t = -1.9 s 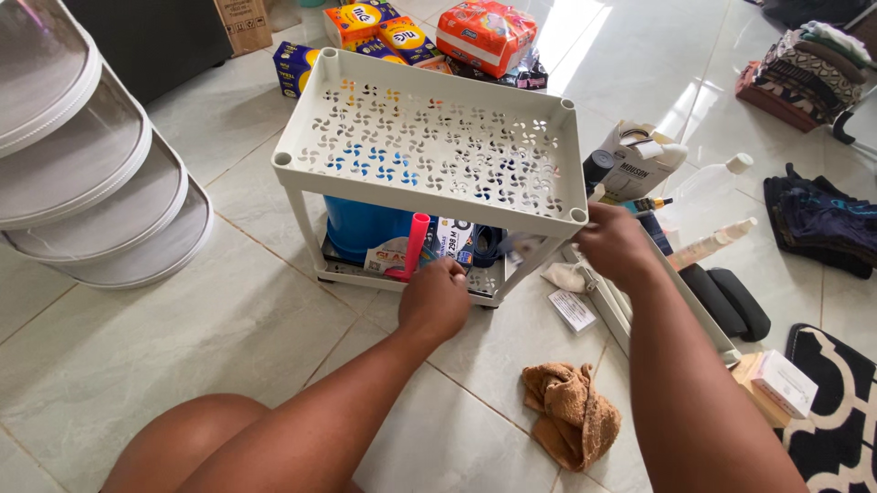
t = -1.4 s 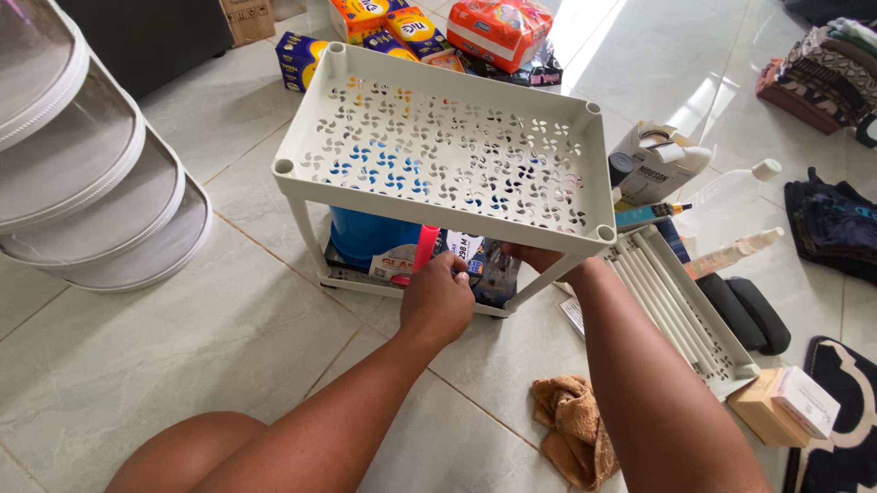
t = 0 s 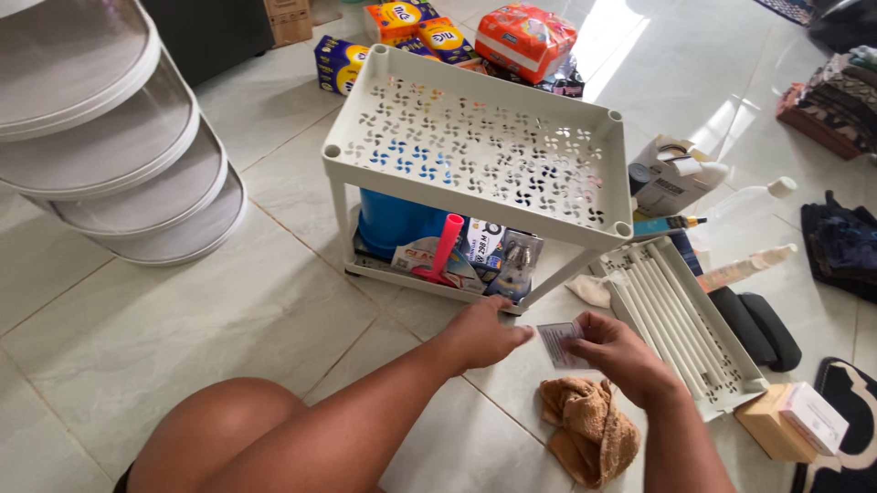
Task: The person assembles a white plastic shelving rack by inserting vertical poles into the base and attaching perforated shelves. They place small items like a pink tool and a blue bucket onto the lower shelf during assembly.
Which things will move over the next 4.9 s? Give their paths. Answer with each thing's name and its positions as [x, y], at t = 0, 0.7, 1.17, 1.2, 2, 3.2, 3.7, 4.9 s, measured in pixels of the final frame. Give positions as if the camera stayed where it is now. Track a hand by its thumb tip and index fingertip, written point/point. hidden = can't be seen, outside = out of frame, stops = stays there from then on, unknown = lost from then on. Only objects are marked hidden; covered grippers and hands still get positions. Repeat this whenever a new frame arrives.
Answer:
small white and blue card packet: [563, 344] [522, 328] [522, 330] [520, 330] [383, 254] [388, 269] stops
white wheeled shelving rack: [473, 178] [473, 178] [473, 178] [473, 178] [473, 178] [456, 182] [440, 184] [467, 194]
left hand: [531, 333]/[508, 304] [510, 315]/[502, 303] [515, 318]/[507, 310] [515, 320]/[506, 310] [313, 265]/[320, 253] [347, 234]/[345, 222] [320, 228]/[317, 218] [308, 222]/[299, 219]
right hand: [565, 344]/[568, 341] [588, 320]/[584, 323] [530, 322]/[529, 317] [528, 323]/[525, 320] [400, 251]/[396, 240] [513, 293]/[526, 316] [529, 269]/[525, 274] [515, 300]/[521, 301]

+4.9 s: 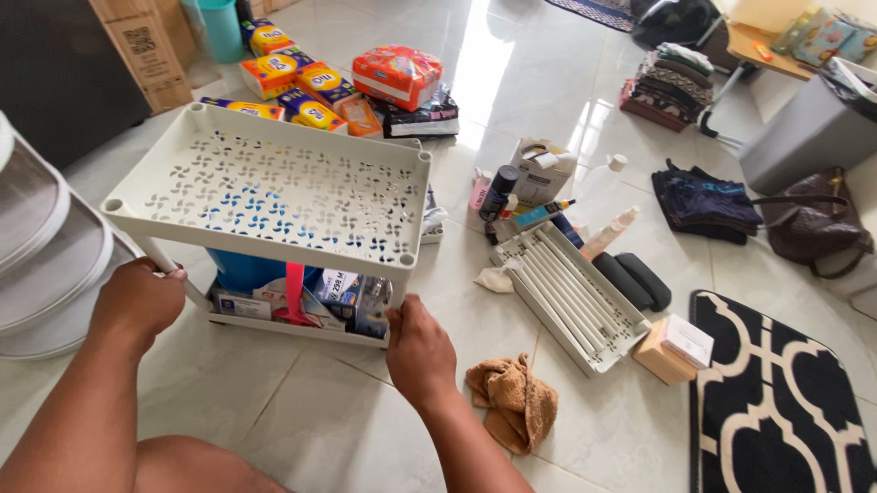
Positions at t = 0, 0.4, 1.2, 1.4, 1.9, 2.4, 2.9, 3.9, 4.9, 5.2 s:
white wheeled shelving rack: [281, 226] [292, 232] [331, 208] stops
white plastic pole: hidden hidden hidden hidden hidden [577, 196] [333, 169] [459, 261] [117, 17] outside
white plastic pole: hidden hidden hidden hidden hidden [590, 203] [527, 212] [524, 244] [565, 82] [542, 46]
left hand: [182, 276]/[176, 274] [195, 290]/[192, 288] [404, 332]/[389, 341] [472, 342]/[456, 357] [499, 354]/[491, 363] [515, 268]/[500, 235] [312, 137]/[326, 144] [436, 299]/[438, 283] [155, 9]/[170, 29] outside
right hand: [393, 311]/[402, 311] [400, 316]/[413, 309] [534, 322]/[542, 319] [516, 322]/[544, 320] [507, 334]/[524, 334] [575, 228]/[547, 245] [484, 223]/[486, 266] [495, 253]/[459, 257] [573, 17]/[560, 73] [530, 4]/[541, 42]

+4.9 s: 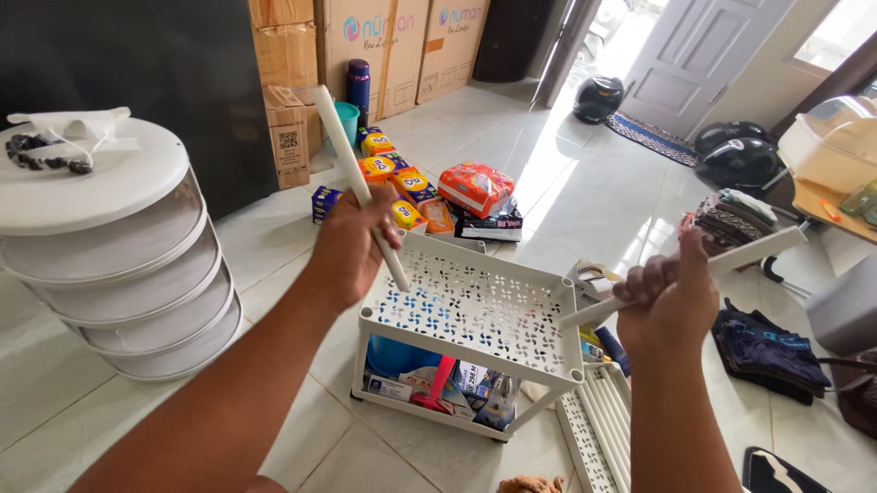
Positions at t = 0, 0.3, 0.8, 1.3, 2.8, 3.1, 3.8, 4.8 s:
white plastic pole: [362, 189] [352, 137] [367, 133] [385, 142] [402, 165] [396, 167] [378, 165] [402, 172]
white plastic pole: [682, 277] [652, 227] [598, 214] [603, 218] [600, 223] [597, 221] [589, 208] [606, 224]
left hand: [387, 187]/[389, 196] [388, 126]/[372, 166] [395, 131]/[383, 160] [409, 132]/[400, 160] [416, 155]/[414, 188] [411, 158]/[408, 189] [386, 158]/[382, 185] [458, 321]/[450, 279]
right hand: [694, 233]/[678, 268] [644, 198]/[652, 228] [587, 201]/[605, 227] [592, 207]/[610, 232] [588, 209]/[592, 227] [579, 211]/[591, 232] [548, 214]/[556, 214] outside/[646, 475]

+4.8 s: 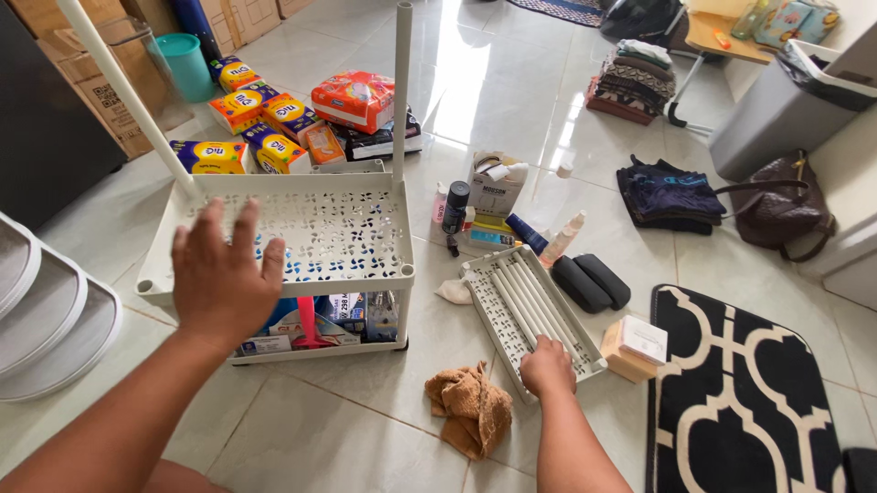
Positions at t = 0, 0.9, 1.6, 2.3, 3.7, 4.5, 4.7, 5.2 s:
white wheeled shelving rack: [302, 267] [302, 267] [302, 267] [302, 267] [291, 267] [254, 264] [241, 275] [231, 272]
white plastic pole: hidden [504, 255] [49, 143] [71, 183] [105, 202] [6, 209] outside outside
white plastic pole: hidden [513, 263] [363, 157] [449, 180] [377, 201] [337, 191] [322, 222] [336, 213]
left hand: [276, 248]/[249, 204] [294, 236]/[265, 190] outside/[33, 169] [58, 153]/[68, 229] [115, 178]/[122, 238] [32, 189]/[47, 251] [7, 185]/[15, 244] outside
right hand: [528, 355]/[541, 335] [498, 303]/[486, 326] [390, 176]/[382, 202] [458, 165]/[445, 201] [390, 194]/[404, 236] [346, 193]/[357, 232] [330, 217]/[335, 256] [318, 205]/[331, 243]

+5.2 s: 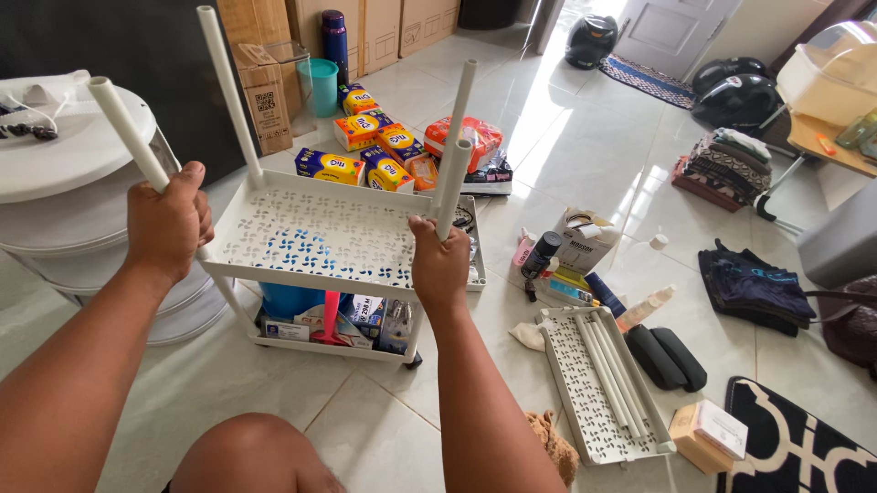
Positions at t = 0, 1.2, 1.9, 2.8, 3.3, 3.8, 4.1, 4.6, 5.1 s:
white wheeled shelving rack: [329, 260] [320, 249] [328, 253] [366, 232] [367, 239] stops
white plastic pole: [153, 171] [150, 192] [153, 185] [235, 150] stops
white plastic pole: [445, 219] [467, 160] stops
shallow white perforated shelf tray: [469, 244] [451, 238] [473, 311] [439, 382] [437, 379] [443, 381] [455, 396] [448, 367] [448, 367]
left hand: [198, 166]/[188, 203] [183, 175]/[185, 221] [191, 179]/[211, 217] [258, 147]/[271, 182] [301, 264]/[250, 237] [385, 430]/[386, 409] [380, 415]/[378, 388] [378, 394]/[368, 358] [376, 388]/[364, 356]
right hand: [418, 216]/[420, 250] [454, 296]/[461, 279] [498, 375]/[490, 372] [397, 447]/[394, 428] [494, 414]/[501, 418] [457, 459]/[469, 417] [427, 457]/[429, 441] [541, 423]/[556, 420] [596, 457]/[603, 490]

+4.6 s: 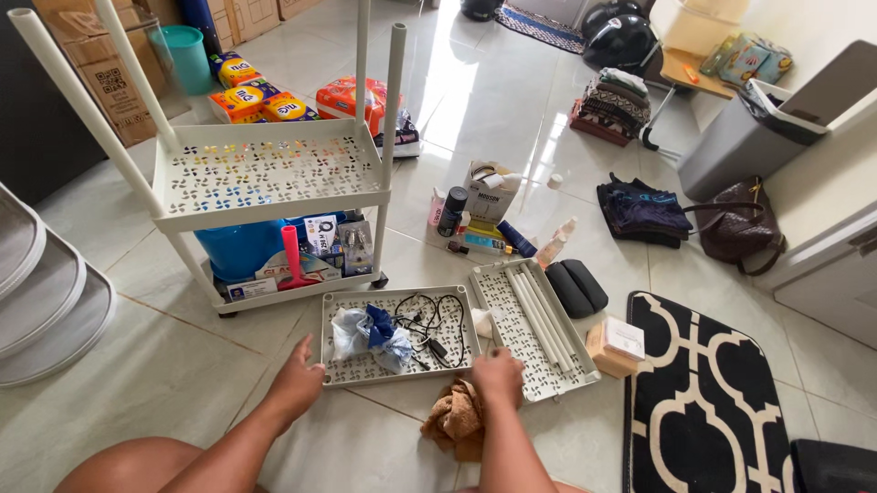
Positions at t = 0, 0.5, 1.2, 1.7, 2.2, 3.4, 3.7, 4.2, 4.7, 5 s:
deep white perforated shelf tray: [533, 327] [534, 332] [528, 304] [483, 263] [423, 151] outside outside [319, 14] stops
left hand: [322, 368]/[305, 336] [319, 362]/[301, 334] [326, 355]/[308, 327] [270, 285]/[286, 257] outside outside outside outside outside outside
right hand: [481, 360]/[494, 355] [531, 380]/[540, 407] [542, 369]/[551, 381] [583, 384]/[583, 375] [576, 297]/[578, 297] outside outside outside outside/[415, 4] outside

